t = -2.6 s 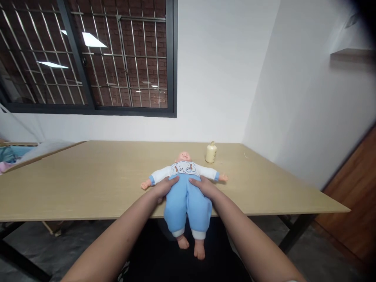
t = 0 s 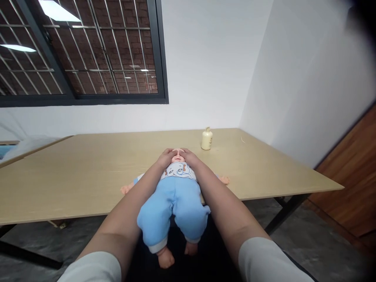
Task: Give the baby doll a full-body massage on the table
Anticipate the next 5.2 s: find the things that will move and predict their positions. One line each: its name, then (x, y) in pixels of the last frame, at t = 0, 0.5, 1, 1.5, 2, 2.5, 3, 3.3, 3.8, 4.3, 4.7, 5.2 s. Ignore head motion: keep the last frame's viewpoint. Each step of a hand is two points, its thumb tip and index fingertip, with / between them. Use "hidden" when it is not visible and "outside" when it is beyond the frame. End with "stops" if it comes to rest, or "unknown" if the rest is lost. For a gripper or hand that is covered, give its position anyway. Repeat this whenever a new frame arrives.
baby doll in white shirt and blue pants: (177, 183) (177, 178) (178, 170) (177, 170) (176, 170) (177, 171) stops
left hand: (179, 151)/(177, 153) (178, 147)/(179, 149) (179, 141)/(179, 142) (177, 142)/(178, 140) (178, 141)/(179, 140) (180, 141)/(178, 142) (178, 142)/(177, 143) (176, 145)/(176, 143) stops

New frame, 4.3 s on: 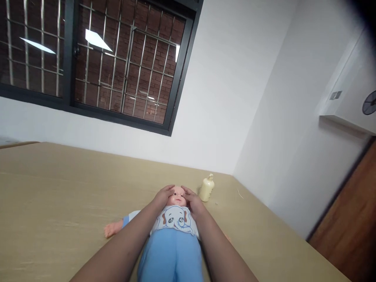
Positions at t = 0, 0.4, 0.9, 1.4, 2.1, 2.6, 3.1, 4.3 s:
left hand: (176, 192)/(176, 187) (178, 192)/(176, 188) (176, 192)/(176, 188) (177, 192)/(176, 187) (178, 192)/(176, 187) (180, 201)/(176, 186) (180, 199)/(175, 186) (177, 193)/(174, 185)
right hand: (182, 194)/(182, 187) (181, 192)/(181, 188) (181, 194)/(181, 187) (183, 194)/(182, 187) (182, 194)/(182, 187) (181, 205)/(184, 186) (178, 201)/(184, 185) (183, 200)/(183, 185)

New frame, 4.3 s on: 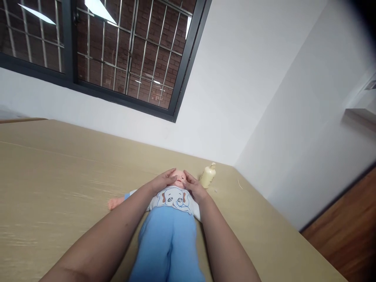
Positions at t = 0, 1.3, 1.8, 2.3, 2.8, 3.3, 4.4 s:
baby doll in white shirt and blue pants: (172, 214) (172, 214) (172, 214) (173, 214) (172, 215) (171, 217) (173, 202)
left hand: (178, 177)/(176, 169) (180, 185)/(176, 170) (179, 184)/(176, 170) (177, 179)/(176, 170) (178, 184)/(177, 170) (179, 182)/(177, 170) (179, 175)/(174, 170)
right hand: (183, 184)/(185, 170) (182, 186)/(184, 171) (179, 186)/(184, 171) (184, 185)/(185, 172) (181, 186)/(184, 171) (180, 184)/(184, 171) (190, 176)/(189, 174)

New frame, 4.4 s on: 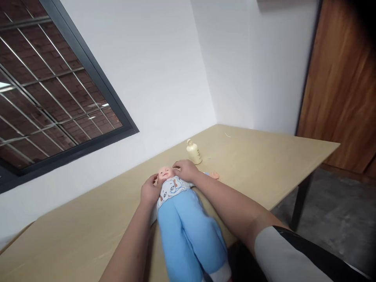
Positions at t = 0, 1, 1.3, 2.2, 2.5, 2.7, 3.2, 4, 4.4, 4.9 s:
left hand: (164, 178)/(159, 176) (174, 140)/(184, 144) (157, 155)/(168, 153) (140, 166)/(154, 161) (131, 168)/(145, 160) (140, 167)/(153, 161) (134, 167)/(147, 161) (136, 167)/(148, 162) (135, 168)/(147, 163) (140, 168)/(152, 163)
right hand: (174, 170)/(173, 169) (193, 150)/(187, 141) (181, 154)/(179, 145) (153, 196)/(147, 175) (149, 208)/(144, 179) (149, 206)/(144, 177) (151, 199)/(146, 177) (152, 198)/(146, 175) (152, 209)/(142, 181) (154, 198)/(147, 176)

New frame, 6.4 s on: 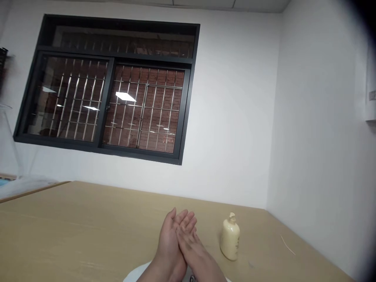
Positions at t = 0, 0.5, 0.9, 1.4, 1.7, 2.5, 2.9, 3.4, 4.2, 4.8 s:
baby doll in white shirt and blue pants: (190, 277) (190, 277) (190, 277) (190, 277) (190, 277) outside outside outside outside outside
left hand: (176, 210)/(187, 211) (174, 206)/(183, 208) (177, 210)/(188, 212) (175, 220)/(180, 215) (175, 270)/(180, 254) outside/(187, 264) outside/(195, 274) (179, 277)/(182, 255) outside/(193, 275) (179, 274)/(182, 257)
right hand: (176, 261)/(171, 231) (176, 274)/(178, 230) (175, 261)/(171, 231) (193, 250)/(188, 230) outside/(183, 268) (204, 277)/(200, 257) outside/(197, 260) outside outside/(199, 259) outside/(194, 269)

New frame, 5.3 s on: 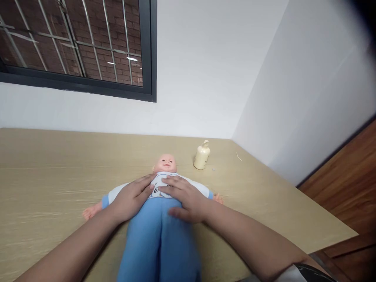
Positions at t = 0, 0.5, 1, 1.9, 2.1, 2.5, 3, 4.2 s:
baby doll in white shirt and blue pants: (162, 204) (167, 201) (162, 204) (163, 200) (164, 200) (161, 185) stops
left hand: (156, 185)/(159, 174) (166, 221)/(176, 193) (157, 185)/(161, 174) (127, 196)/(134, 184) (111, 203)/(117, 195) (108, 186)/(111, 185) (109, 180)/(111, 184) (109, 185)/(109, 186)
right hand: (168, 215)/(160, 190) (176, 184)/(172, 174) (170, 203)/(164, 183) (184, 189)/(183, 177) (195, 199)/(196, 186) (199, 185)/(203, 179) (204, 178)/(207, 178) (205, 174)/(204, 175)

